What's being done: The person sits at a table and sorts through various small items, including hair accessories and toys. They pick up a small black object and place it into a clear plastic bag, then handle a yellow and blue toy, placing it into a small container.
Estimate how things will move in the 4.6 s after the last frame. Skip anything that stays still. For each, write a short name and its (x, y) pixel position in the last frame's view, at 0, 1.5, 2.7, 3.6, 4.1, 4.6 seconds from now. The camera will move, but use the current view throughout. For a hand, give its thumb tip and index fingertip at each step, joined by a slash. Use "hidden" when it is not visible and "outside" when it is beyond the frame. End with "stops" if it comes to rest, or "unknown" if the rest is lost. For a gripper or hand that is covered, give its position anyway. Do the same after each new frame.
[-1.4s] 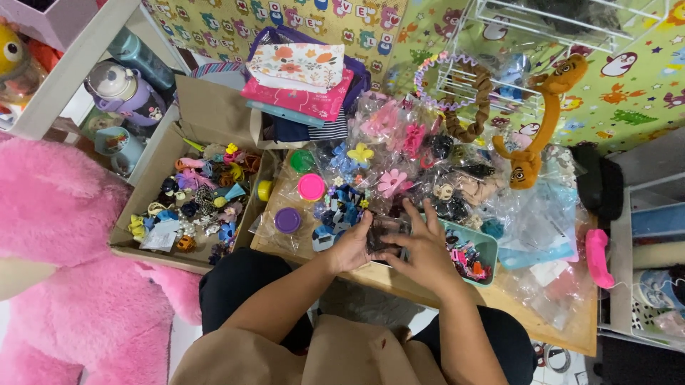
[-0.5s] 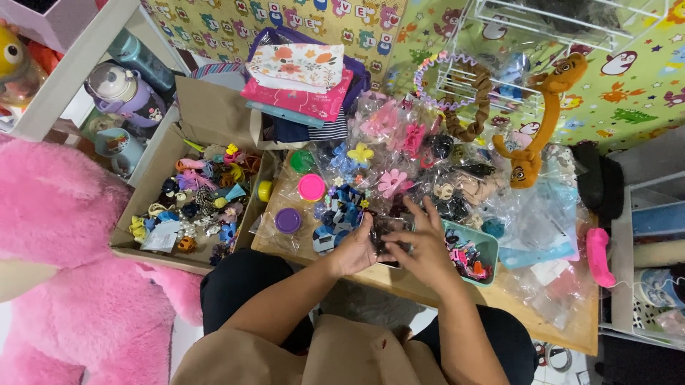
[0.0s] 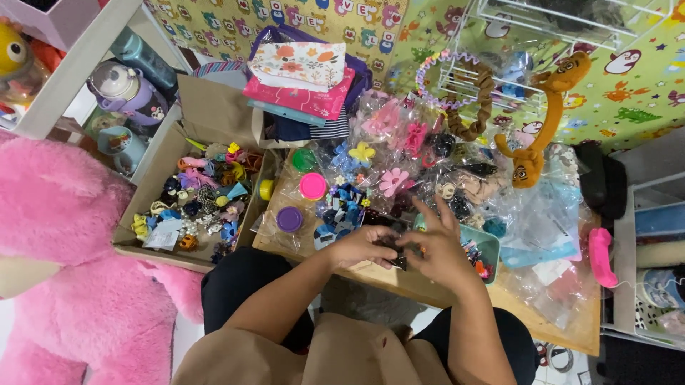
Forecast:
small clear bag of black hair accessories: (395, 250) (399, 224) stops
left hand: (396, 255)/(403, 237) (380, 210)/(390, 206) (383, 219)/(393, 220) (385, 221)/(396, 214) (385, 222)/(393, 217) (386, 223)/(389, 213)
right hand: (406, 254)/(398, 249) (411, 216)/(413, 211) (419, 230)/(412, 227) (417, 229)/(410, 222) (416, 220)/(414, 212) (409, 222)/(412, 218)

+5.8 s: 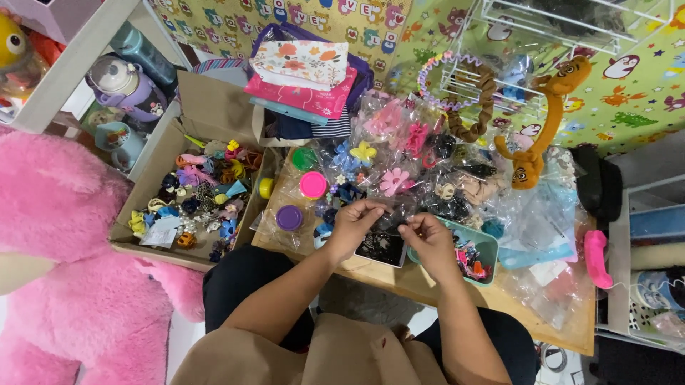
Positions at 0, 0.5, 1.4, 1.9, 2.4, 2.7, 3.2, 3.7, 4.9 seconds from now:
left hand: (384, 206)/(389, 203) (387, 213)/(391, 207) (384, 213)/(388, 207) (387, 215)/(390, 211) (387, 214)/(388, 214) (384, 215)/(389, 217) (383, 214)/(390, 218) (388, 220)/(391, 217) (399, 219)/(404, 216)
right hand: (402, 228)/(407, 221) (411, 220)/(413, 217) (419, 219)/(420, 211) (420, 225)/(419, 218) (421, 228)/(413, 225) (423, 231)/(411, 229) (426, 227)/(412, 227) (409, 231)/(417, 219) (406, 239)/(411, 230)

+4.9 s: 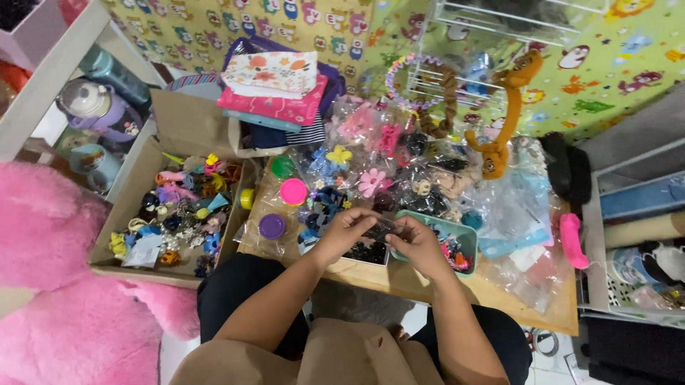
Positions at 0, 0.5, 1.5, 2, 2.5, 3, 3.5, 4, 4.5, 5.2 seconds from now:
small clear bag of black hair accessories: (383, 228) (429, 206) (440, 179) hidden hidden hidden hidden hidden hidden hidden
empty clear plastic bag: hidden hidden hidden hidden hidden hidden (519, 218) (524, 217) (508, 222) (474, 248)
left hand: (377, 218)/(382, 215) (390, 203)/(397, 202) (412, 215)/(415, 207) (437, 250)/(442, 242) (472, 276)/(478, 267) (495, 258)/(493, 241) (499, 245)/(495, 232) (510, 229)/(524, 201) (483, 213)/(484, 215) (453, 223)/(454, 222)
right hand: (386, 237)/(391, 228) (450, 220)/(454, 213) (430, 188)/(438, 172) (441, 235)/(446, 222) (486, 260)/(494, 250) (493, 240)/(487, 231) (533, 230)/(538, 225) (522, 245)/(524, 240) (530, 235)/(540, 221) (536, 243)/(575, 233)

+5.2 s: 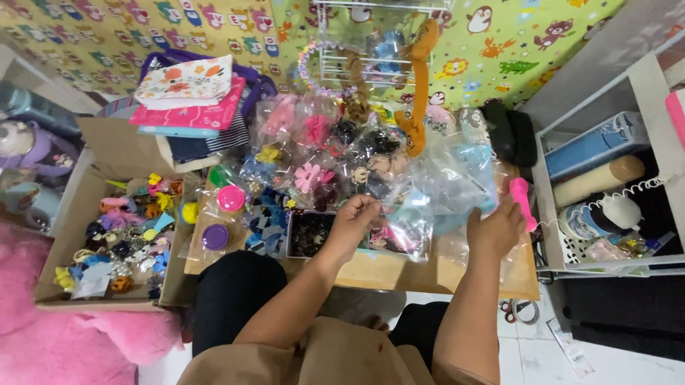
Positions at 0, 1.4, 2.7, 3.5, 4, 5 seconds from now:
empty clear plastic bag: (401, 227) (259, 252) (231, 248) (207, 252) (191, 246) (187, 243)
left hand: (378, 205)/(379, 204) (250, 249)/(255, 250) (242, 243)/(226, 240) (208, 257)/(194, 243) (187, 263)/(182, 248) (150, 236)/(151, 224)
right hand: (476, 212)/(510, 196) (277, 256)/(274, 253) (235, 254)/(229, 249) (212, 245)/(213, 243) (205, 238)/(205, 233) (199, 235)/(197, 233)

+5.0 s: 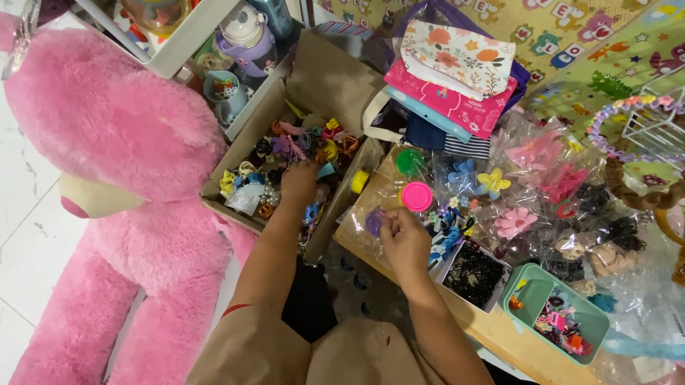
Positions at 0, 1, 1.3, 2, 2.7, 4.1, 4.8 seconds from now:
empty clear plastic bag: (369, 226) (387, 234) (419, 258) (532, 316) (510, 365) (504, 343) (499, 302)
yellow and blue shuttlecock keychain: (322, 171) (333, 145) (390, 188) (482, 264) (511, 320) (504, 324) (633, 370)
left hand: (311, 181)/(314, 168) (325, 162)/(334, 154) (372, 206)/(376, 197) (455, 276)/(478, 280) (499, 359)/(503, 333) (504, 351)/(500, 337) (480, 298)/(480, 295)
right hand: (384, 224)/(385, 222) (406, 234)/(405, 229) (434, 251)/(434, 246) (541, 317)/(538, 313) (516, 362)/(514, 362) (510, 337)/(505, 320) (623, 376)/(646, 364)

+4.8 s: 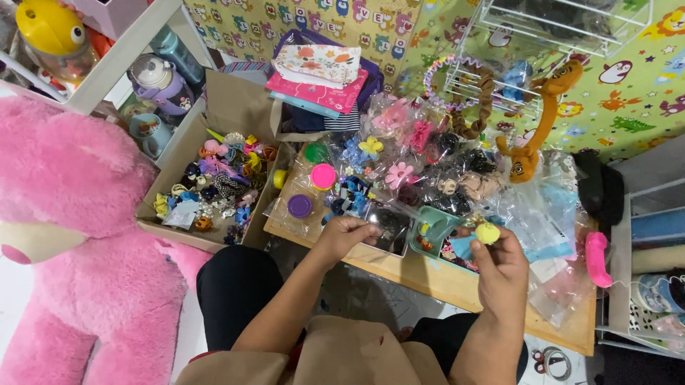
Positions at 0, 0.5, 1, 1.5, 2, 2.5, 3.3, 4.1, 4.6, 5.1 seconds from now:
empty clear plastic bag: (390, 228) (399, 238) (409, 261) (408, 257) (407, 261) (407, 262) (409, 262) (406, 278) (407, 276) (405, 285)
yellow and blue shuttlecock keychain: (477, 238) (490, 257) (466, 239) (442, 249) (447, 250) (439, 253) (437, 248) (426, 245) (428, 247) (421, 261)
left hand: (374, 228)/(376, 228) (387, 245)/(390, 247) (393, 260)/(395, 254) (396, 261)/(399, 253) (394, 264)/(411, 247) (395, 250)/(413, 246) (398, 250)/(414, 243) (406, 271)/(411, 231) stops
right hand: (470, 244)/(481, 229) (494, 263)/(496, 240) (467, 243)/(473, 226) (440, 252)/(449, 239) (449, 249)/(451, 237) (436, 252)/(438, 243) (436, 246)/(445, 232) (426, 243)/(438, 224) (428, 243)/(440, 225) (422, 261)/(426, 237)

